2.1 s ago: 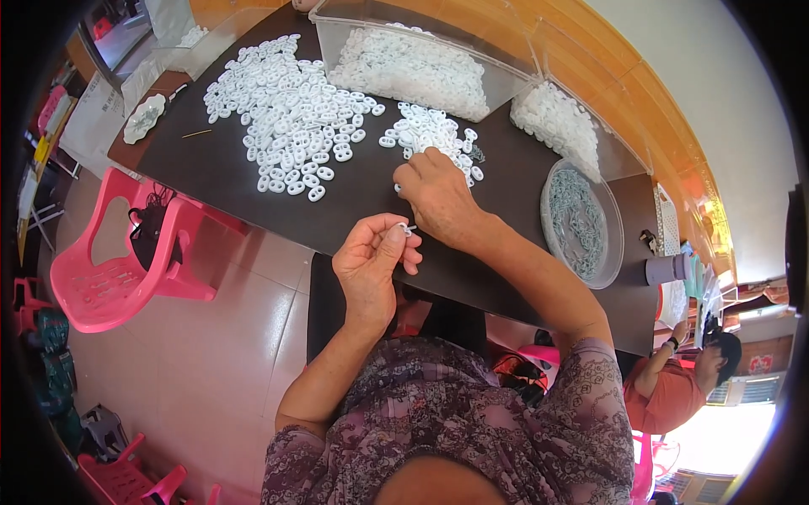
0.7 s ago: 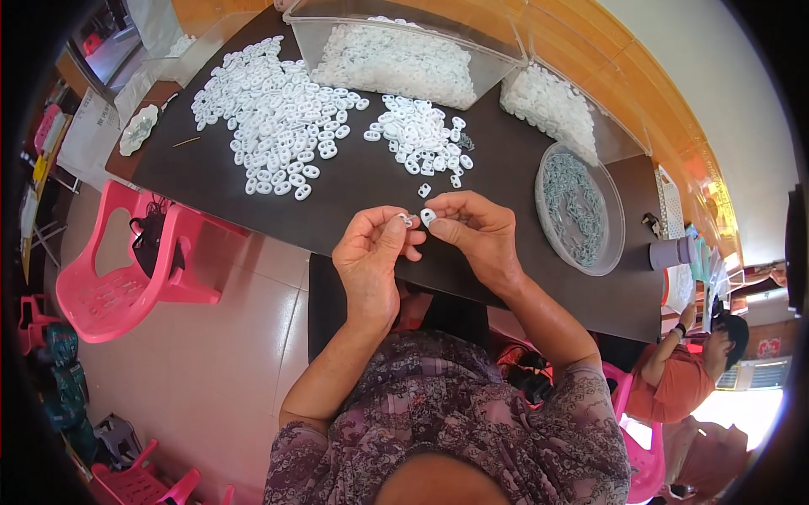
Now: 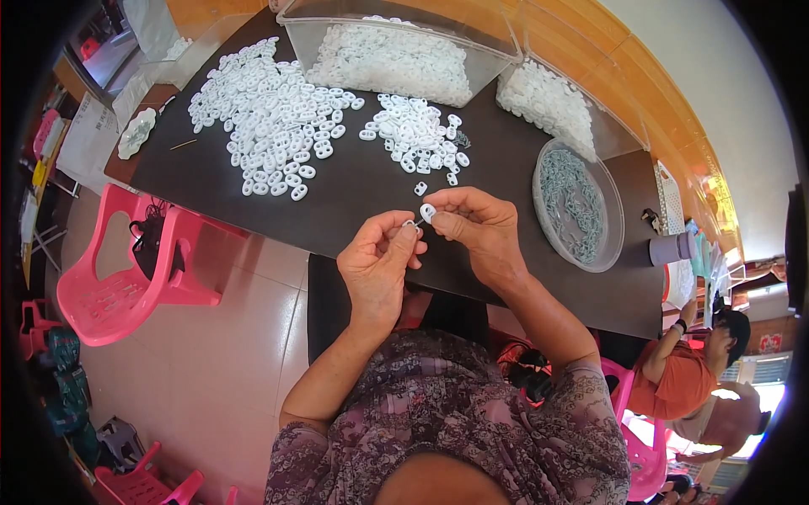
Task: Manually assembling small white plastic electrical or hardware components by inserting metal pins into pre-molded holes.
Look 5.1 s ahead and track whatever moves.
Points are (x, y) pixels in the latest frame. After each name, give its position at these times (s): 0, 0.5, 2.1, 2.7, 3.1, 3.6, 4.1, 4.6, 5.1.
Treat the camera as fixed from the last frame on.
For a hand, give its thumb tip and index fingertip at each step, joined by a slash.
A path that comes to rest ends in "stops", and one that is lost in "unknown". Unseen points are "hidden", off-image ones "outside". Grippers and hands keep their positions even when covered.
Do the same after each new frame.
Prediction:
small white plastic insert: (410, 225) (409, 225) (418, 226) (427, 229) (425, 237) (421, 239) (416, 246) (417, 252) (419, 239)
white oval two-hole housing: (427, 212) (421, 216) (418, 220) (426, 220) (424, 229) (419, 230) (415, 236) (417, 247) (419, 235)
left hand: (411, 227)/(412, 214) (410, 229)/(412, 216) (404, 217)/(411, 207) (413, 224)/(418, 205) (414, 235)/(411, 215) (406, 233)/(407, 219) (396, 240)/(404, 223) (401, 253)/(410, 240) (393, 239)/(401, 220)
right hand: (436, 218)/(431, 199) (431, 223)/(425, 205) (426, 233)/(420, 205) (430, 234)/(434, 209) (427, 242)/(433, 215) (419, 244)/(426, 218) (416, 248)/(424, 223) (413, 252)/(424, 233) (429, 238)/(432, 226)

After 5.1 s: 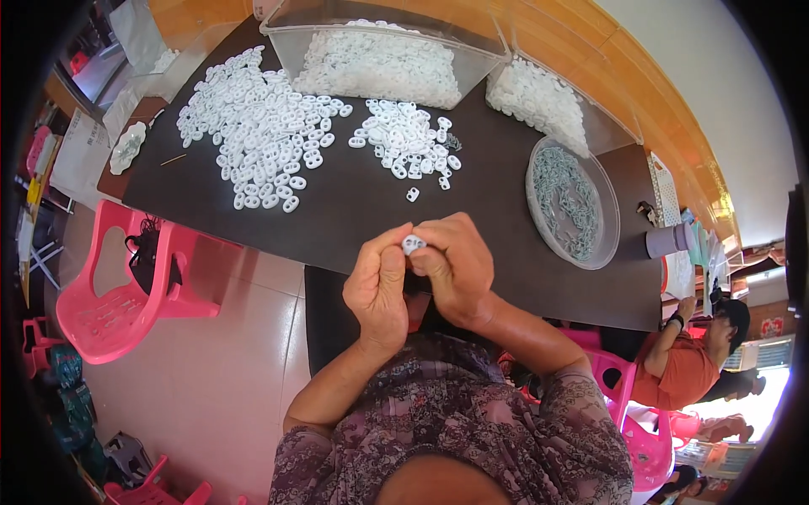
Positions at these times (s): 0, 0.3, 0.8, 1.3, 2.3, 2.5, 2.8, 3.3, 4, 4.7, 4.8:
small white plastic insert: (412, 194) (412, 194) (416, 203) (419, 212) stops
left hand: (385, 248)/(394, 228) (400, 205)/(400, 194) (406, 199)/(405, 192) (412, 215)/(407, 212) stops
right hand: (423, 245)/(424, 233) (503, 101)/(500, 90) (457, 3)/(465, 1) (468, 143)/(461, 135) (465, 149)/(455, 144) (464, 146)/(462, 142) (456, 152)/(456, 148) (467, 155)/(466, 149) (467, 145)/(464, 137) (474, 160)/(471, 154) (473, 165)/(469, 159)

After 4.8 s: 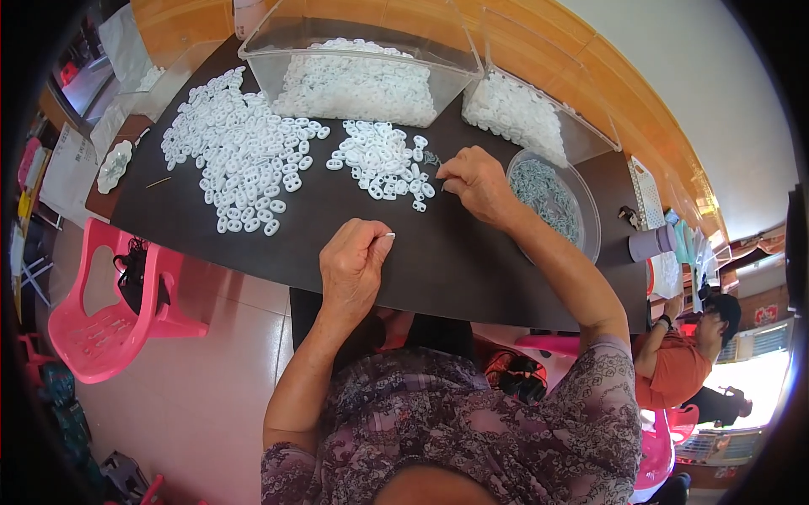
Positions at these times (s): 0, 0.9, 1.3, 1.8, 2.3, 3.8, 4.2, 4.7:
small white plastic insert: (389, 235) (390, 246) (387, 255) (383, 256) (375, 255) hidden hidden (376, 253)
small metal spring pin: (440, 179) (404, 241) (395, 256) (388, 257) (381, 257) hidden hidden (385, 252)
white oval two-hole housing: (427, 191) (427, 191) (427, 191) (427, 191) (427, 191) (434, 192) (416, 237) (405, 251)
left hand: (390, 237)/(384, 235) (388, 246)/(389, 243) (385, 257)/(386, 251) (384, 259)/(384, 257) (373, 256)/(377, 252) unknown
right hand: (450, 182)/(446, 176) (415, 242)/(414, 225) (405, 260)/(405, 243) (394, 262)/(396, 248) (390, 257)/(388, 248) (440, 192)/(445, 189) (422, 222)/(413, 227) (407, 234)/(396, 240)

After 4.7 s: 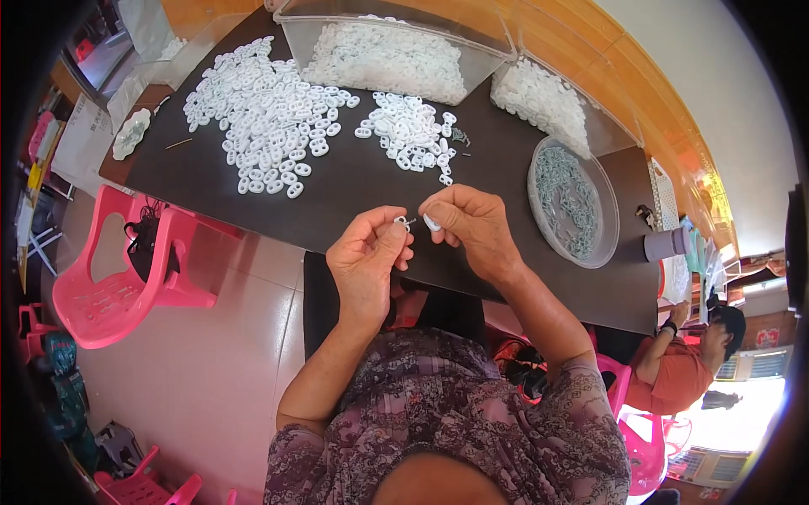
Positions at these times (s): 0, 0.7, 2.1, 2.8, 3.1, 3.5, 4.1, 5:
small white plastic insert: (402, 221) (399, 224) (399, 225) (403, 223) (404, 226) (406, 229) (404, 237) (401, 238)
white oval two-hole housing: (431, 221) (416, 212) (404, 220) (404, 216) (400, 217) (404, 222) (401, 228) (399, 231)
left hand: (400, 222)/(400, 211) (398, 224)/(400, 217) (401, 228)/(399, 208) (396, 220)/(398, 203) (390, 218)/(392, 202) (390, 220)/(397, 207) (391, 232)/(391, 214) (384, 232)/(387, 220)
right hand: (434, 205)/(422, 211) (424, 213)/(417, 204) (422, 222)/(411, 210) (415, 229)/(406, 207) (411, 233)/(402, 205) (413, 237)/(411, 209) (409, 249)/(406, 220) (406, 245)/(406, 216)

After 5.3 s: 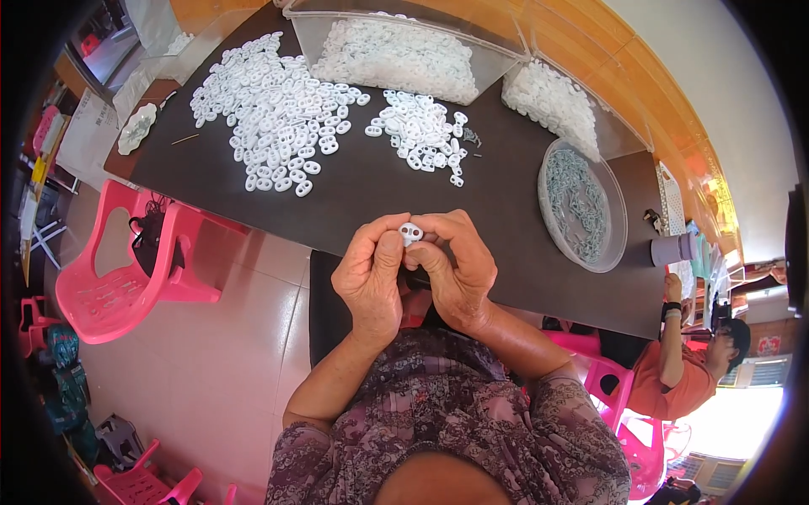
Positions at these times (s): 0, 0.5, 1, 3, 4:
white oval two-hole housing: (411, 232) (407, 240) (409, 248) hidden hidden
small white plastic insert: (456, 181) (456, 181) (456, 181) hidden (413, 222)
small metal spring pin: hidden hidden hidden (473, 155) (426, 225)
left hand: (395, 236)/(401, 220) (391, 246)/(397, 230) (397, 252)/(402, 239) (440, 199)/(451, 191) (411, 219)/(413, 219)
right hand: (417, 244)/(416, 223) (410, 245)/(414, 229) (410, 252)/(418, 236) (480, 156)/(479, 149) (437, 228)/(438, 214)

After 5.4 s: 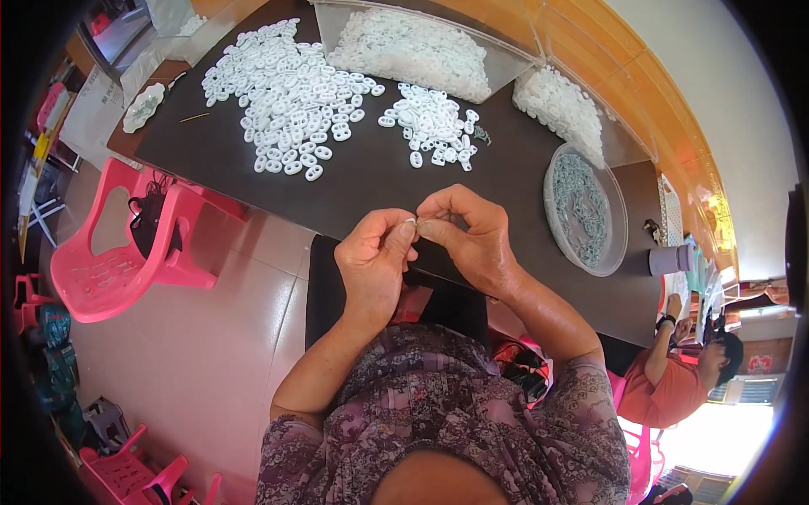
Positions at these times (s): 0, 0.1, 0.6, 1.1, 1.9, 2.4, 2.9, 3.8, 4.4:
small white plastic insert: (411, 222) (409, 219) (407, 221) (404, 216) (396, 212) stops
small metal spring pin: (417, 225) (414, 223) (413, 221) (410, 219) hidden hidden (404, 209) stops
white oval two-hole housing: (416, 159) (416, 159) (416, 159) (416, 159) (416, 159) (416, 159) (416, 159) (414, 187) (406, 199)
left hand: (411, 223)/(414, 222) (408, 219)/(412, 217) (408, 221)/(413, 219) (400, 214)/(407, 216) (397, 213)/(401, 211) (398, 213)/(402, 210) (392, 210)/(398, 207) (388, 210)/(391, 199) (394, 213)/(396, 205)
right hand: (423, 225)/(425, 216) (424, 224)/(425, 213) (424, 216)/(424, 218) (422, 213)/(418, 216) (415, 210)/(413, 210) (414, 209)/(417, 209) (421, 195)/(416, 192) (420, 186)/(414, 176) (416, 200)/(411, 188)

